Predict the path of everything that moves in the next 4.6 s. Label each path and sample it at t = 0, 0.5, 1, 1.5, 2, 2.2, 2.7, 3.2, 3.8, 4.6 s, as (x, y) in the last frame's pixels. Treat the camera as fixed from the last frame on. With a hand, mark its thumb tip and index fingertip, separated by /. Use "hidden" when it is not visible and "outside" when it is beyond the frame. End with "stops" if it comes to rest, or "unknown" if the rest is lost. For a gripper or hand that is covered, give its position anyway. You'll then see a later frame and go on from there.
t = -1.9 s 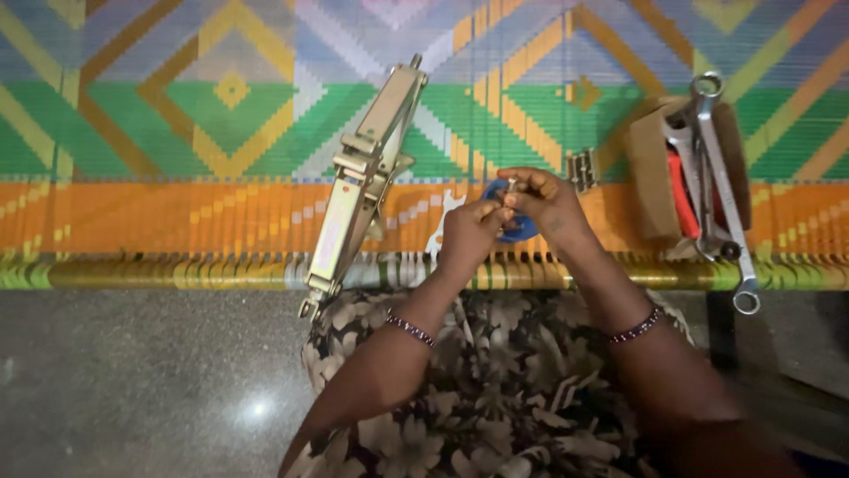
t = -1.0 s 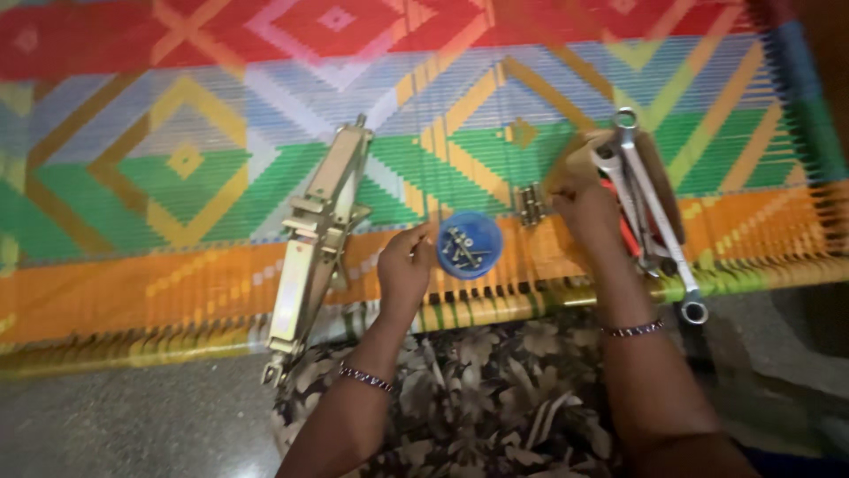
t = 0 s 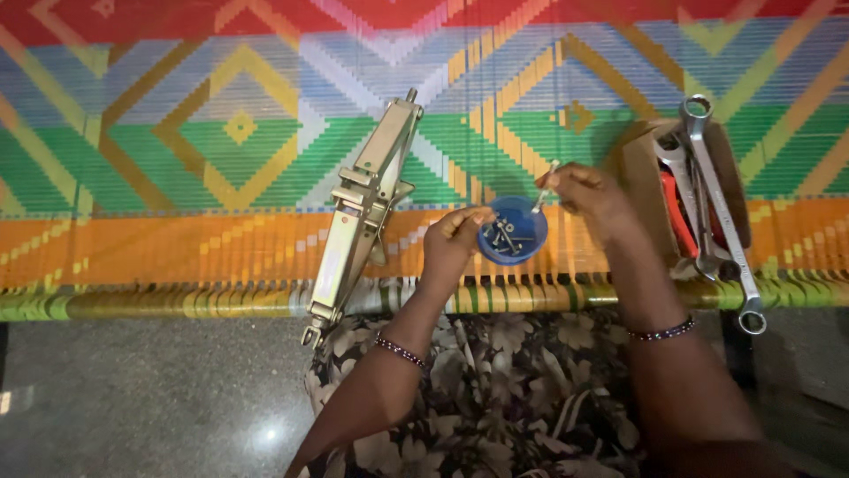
steel bolt with nut: (545, 187) (501, 224) (495, 223) (524, 227) (522, 230) (522, 230) (522, 230) hidden hidden hidden
steel bolt with nut: (578, 193) (578, 193) (578, 193) (578, 193) (578, 193) (578, 193) (569, 190) (496, 209) (499, 225) (525, 223)
left hand: (479, 214)/(488, 209) (494, 229)/(504, 230) (497, 232)/(501, 235) (480, 218)/(483, 201) (463, 218)/(465, 208) (461, 219)/(464, 205) (462, 217)/(463, 205) (481, 217)/(490, 217) (492, 233)/(502, 241) (473, 215)/(476, 204)
right hand: (548, 180)/(543, 185) (510, 218)/(500, 200) (508, 218)/(501, 214) (522, 208)/(520, 201) (556, 186)/(556, 179) (603, 176)/(615, 174) (563, 195)/(577, 197) (504, 213)/(501, 214) (514, 213)/(499, 199) (522, 203)/(517, 193)

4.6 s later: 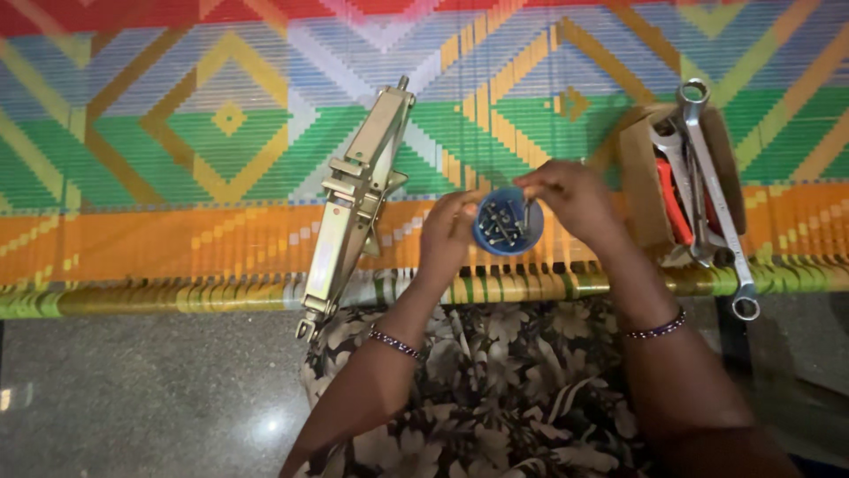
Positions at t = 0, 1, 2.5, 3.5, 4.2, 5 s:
steel bolt with nut: hidden (578, 178) (482, 199) (488, 212) (496, 214) hidden
left hand: (474, 205)/(476, 194) (458, 203)/(457, 192) (458, 200)/(460, 195) (471, 222)/(478, 213) (487, 223)/(491, 220) (425, 203)/(427, 196)
right hand: (523, 192)/(518, 182) (573, 176)/(589, 177) (502, 215)/(498, 194) (506, 206)/(501, 202) (508, 206)/(498, 193) (523, 184)/(522, 180)

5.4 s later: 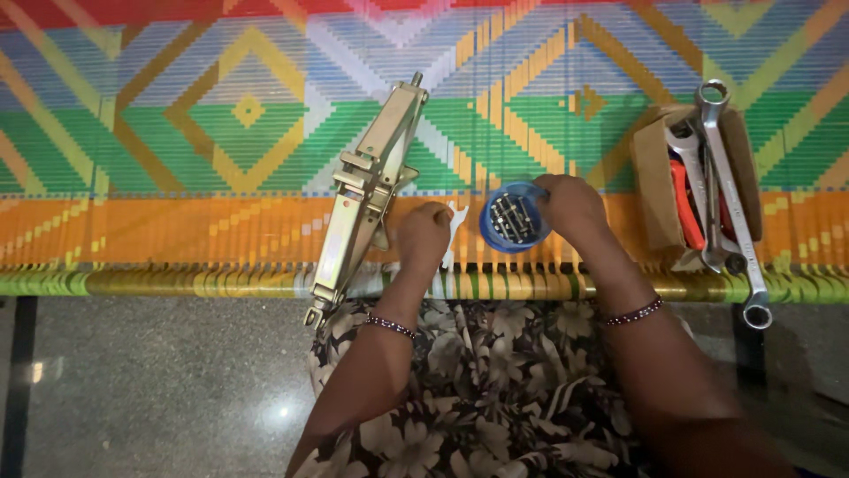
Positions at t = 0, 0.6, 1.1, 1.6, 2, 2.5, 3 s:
metal scissor jack: (365, 190) (365, 190) (369, 192) (365, 192) (393, 198) (451, 212) (451, 213)
blue plastic cup: (515, 218) (590, 196) (605, 193) stops
small flat silver wrench: (452, 235) (452, 235) (452, 235) (452, 235) (465, 238) (563, 240) (551, 238)
left hand: (446, 209)/(450, 211) (463, 219)/(463, 210) (367, 195)/(355, 170) (385, 187)/(335, 167) (410, 202)/(379, 176) (477, 227)/(460, 183) (452, 228)/(453, 163)
right hand: (538, 198)/(536, 184) (632, 171)/(633, 171) (540, 203)/(552, 191) (484, 229)/(472, 204) (482, 230)/(476, 219) (572, 254)/(576, 240) (579, 240)/(579, 239)

